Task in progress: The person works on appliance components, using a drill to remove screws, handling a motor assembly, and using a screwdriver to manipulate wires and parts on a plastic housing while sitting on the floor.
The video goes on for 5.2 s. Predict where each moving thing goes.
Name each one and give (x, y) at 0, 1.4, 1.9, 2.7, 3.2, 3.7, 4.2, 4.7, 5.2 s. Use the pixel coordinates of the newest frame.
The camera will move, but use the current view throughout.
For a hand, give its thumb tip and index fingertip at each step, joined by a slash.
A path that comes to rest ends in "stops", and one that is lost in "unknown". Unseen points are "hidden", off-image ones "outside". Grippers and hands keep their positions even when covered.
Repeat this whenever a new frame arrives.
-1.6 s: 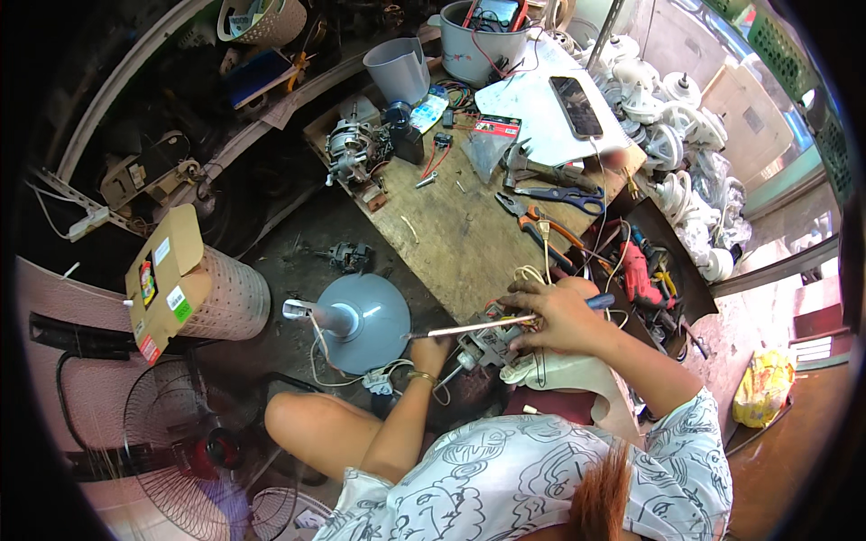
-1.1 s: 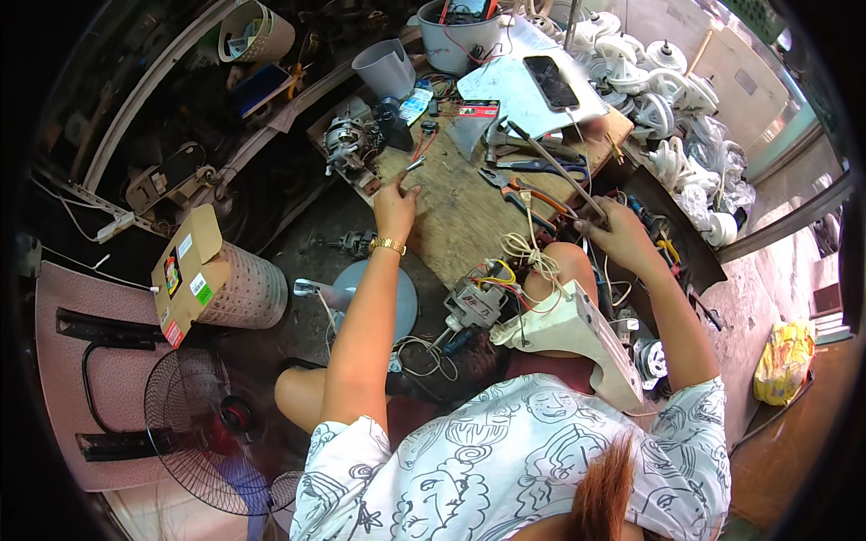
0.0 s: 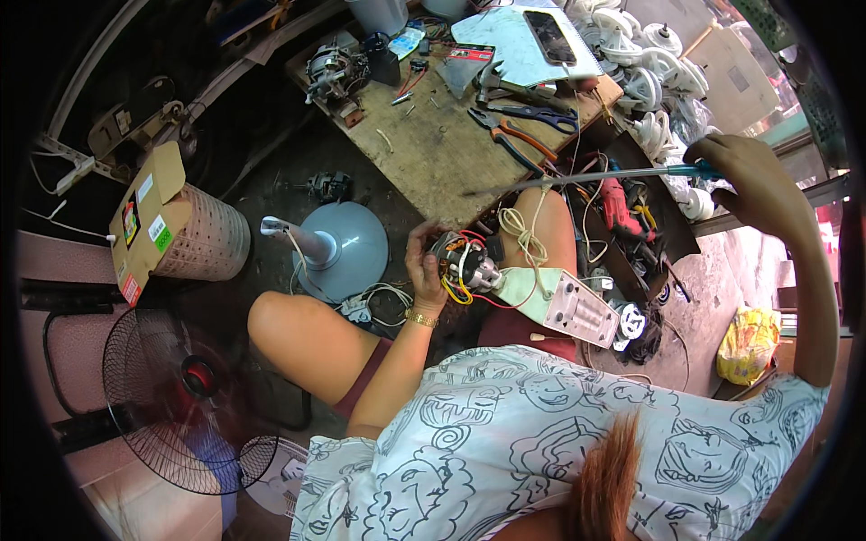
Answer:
long blue-handled screwdriver: (609, 176) (598, 254) (598, 256) (521, 180) (492, 171) (504, 205) (536, 215) (524, 205) (539, 220)
left hand: (433, 254)/(435, 222) (447, 247)/(459, 230) (448, 247)/(459, 231) (446, 241)/(442, 218) (443, 249)/(450, 231) (436, 239)/(436, 228) (446, 235)/(455, 227) stops
right hand: (714, 194)/(702, 164) (709, 290)/(690, 254) (711, 291)/(690, 256) (661, 113)/(640, 100) (763, 112)/(708, 92) (808, 235)/(761, 142) (537, 240)/(514, 203) (527, 214)/(497, 207) (536, 211)/(506, 221)

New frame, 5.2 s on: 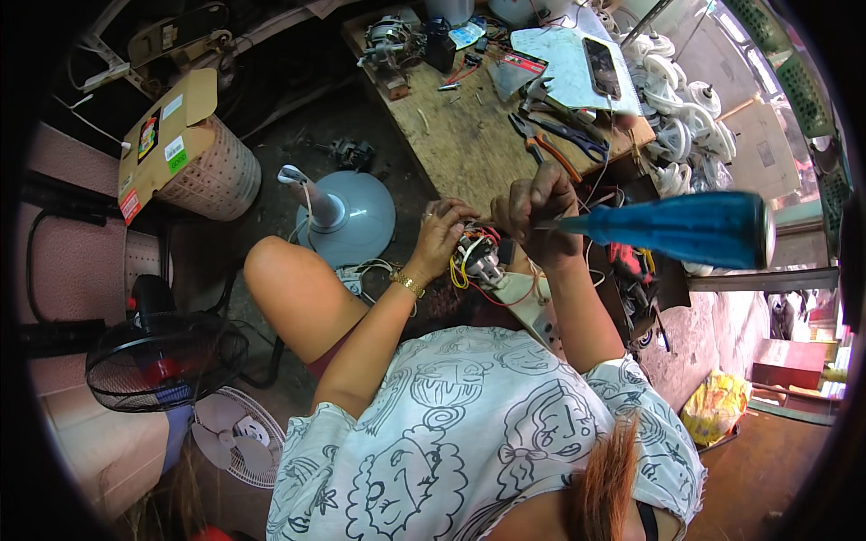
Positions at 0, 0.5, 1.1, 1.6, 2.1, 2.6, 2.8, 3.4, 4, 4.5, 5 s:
long blue-handled screwdriver: (571, 225) (576, 205) (490, 199) (484, 215) (512, 159) (523, 143) (528, 142) (597, 155) stops
fan motor with white plastic housing and cord: (521, 291) (519, 290) (523, 296) (522, 294) (524, 297) (514, 291) (515, 290) (518, 291) (518, 288) (541, 239) (535, 234)
left hand: (464, 226)/(474, 217) (465, 225)/(472, 217) (462, 224)/(463, 215) (444, 227)/(436, 224) (449, 243)/(445, 226) (450, 242)/(448, 224) (462, 250)/(447, 222) (452, 252)/(431, 219) (466, 240)/(444, 219) (489, 162)/(473, 167) (461, 157)/(464, 168)
right hand: (568, 216)/(534, 221) (576, 212)/(535, 209) (499, 206)/(495, 202) (474, 230)/(487, 220) (486, 165)/(496, 163) (511, 140)/(512, 128) (503, 143)/(509, 125) (570, 212)/(577, 184) (533, 257)/(542, 234) (553, 186)/(553, 172) (556, 169)/(557, 168)

